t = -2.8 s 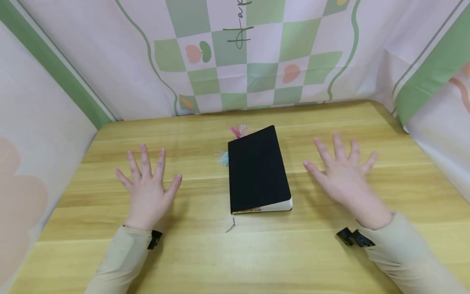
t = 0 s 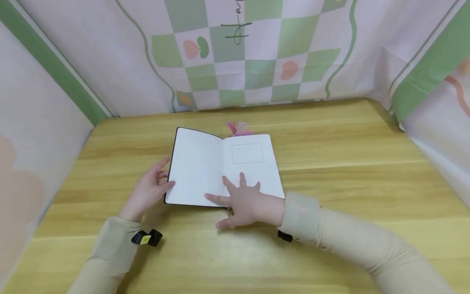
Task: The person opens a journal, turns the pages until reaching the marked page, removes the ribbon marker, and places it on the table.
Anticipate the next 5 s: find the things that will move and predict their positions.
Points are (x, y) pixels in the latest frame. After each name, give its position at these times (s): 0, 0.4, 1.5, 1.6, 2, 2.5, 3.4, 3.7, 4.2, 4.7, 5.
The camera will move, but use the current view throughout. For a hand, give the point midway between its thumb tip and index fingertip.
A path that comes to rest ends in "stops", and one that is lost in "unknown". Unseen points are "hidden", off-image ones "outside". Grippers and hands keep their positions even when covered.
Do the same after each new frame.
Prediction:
right hand: (220, 210) (235, 193) (258, 148) (258, 149) (262, 147) (275, 140) (246, 141) (225, 161) (213, 177) (214, 179) (233, 170)

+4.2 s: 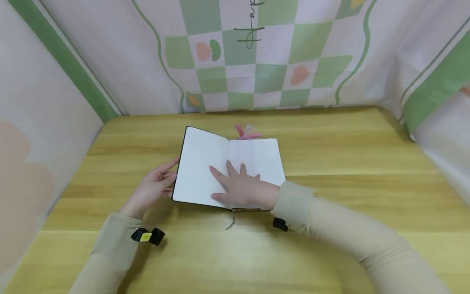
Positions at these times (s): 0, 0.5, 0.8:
right hand: (220, 179) (221, 182) (240, 173)

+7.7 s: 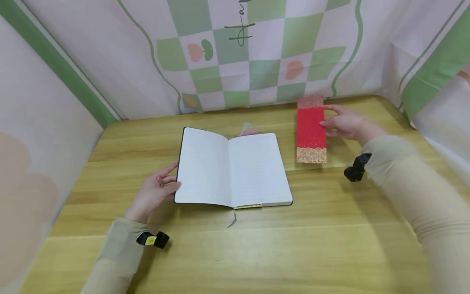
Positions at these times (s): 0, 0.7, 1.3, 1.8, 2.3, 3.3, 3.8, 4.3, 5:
red bookmark with pink tassel: (311, 130) (295, 149) stops
right hand: (329, 113) (312, 136) (291, 141) (261, 159) (265, 149) (272, 146) (238, 163) (224, 183) (219, 180)

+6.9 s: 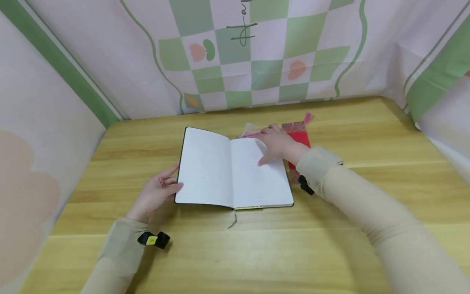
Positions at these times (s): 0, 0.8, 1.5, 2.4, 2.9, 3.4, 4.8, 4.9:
right hand: (266, 150) (268, 158) (240, 158) (221, 178) (237, 173) (263, 157) (270, 153) (271, 154)

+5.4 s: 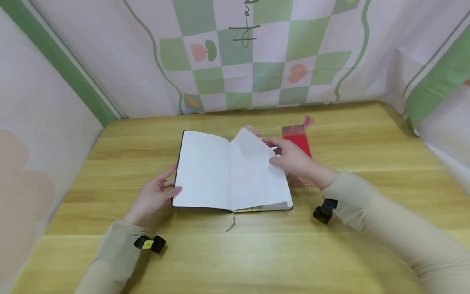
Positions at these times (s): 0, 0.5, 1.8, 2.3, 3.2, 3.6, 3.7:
right hand: (275, 150) (246, 156) (221, 188) (263, 141) (263, 156) stops

